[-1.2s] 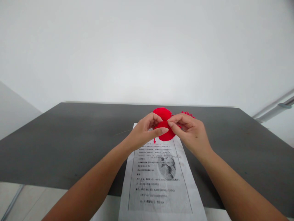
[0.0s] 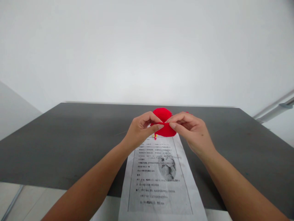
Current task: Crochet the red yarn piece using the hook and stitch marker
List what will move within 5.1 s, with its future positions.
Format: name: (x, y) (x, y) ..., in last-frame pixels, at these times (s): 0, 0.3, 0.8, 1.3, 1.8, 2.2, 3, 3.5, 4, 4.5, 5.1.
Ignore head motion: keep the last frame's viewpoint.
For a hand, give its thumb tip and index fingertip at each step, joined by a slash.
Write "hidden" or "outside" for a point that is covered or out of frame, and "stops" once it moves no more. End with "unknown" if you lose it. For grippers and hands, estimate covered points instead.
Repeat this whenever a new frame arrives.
left hand: (168, 126)/(160, 127) (168, 126)/(160, 127) (168, 127)/(161, 127) (164, 127)/(161, 128) (164, 127)/(161, 128) (164, 127)/(161, 129) (164, 128)/(162, 130) (163, 128)/(161, 131) (162, 128)/(161, 131) (161, 128)/(161, 131) (162, 125)/(161, 125)
right hand: (168, 123)/(169, 126) (167, 123)/(166, 124) (167, 124)/(167, 127) (167, 125)/(167, 128) (166, 125)/(167, 127) (166, 125)/(167, 127) (166, 126)/(167, 128) (166, 127)/(167, 129) (165, 127)/(167, 130) (167, 128)/(167, 132) (170, 121)/(171, 125)

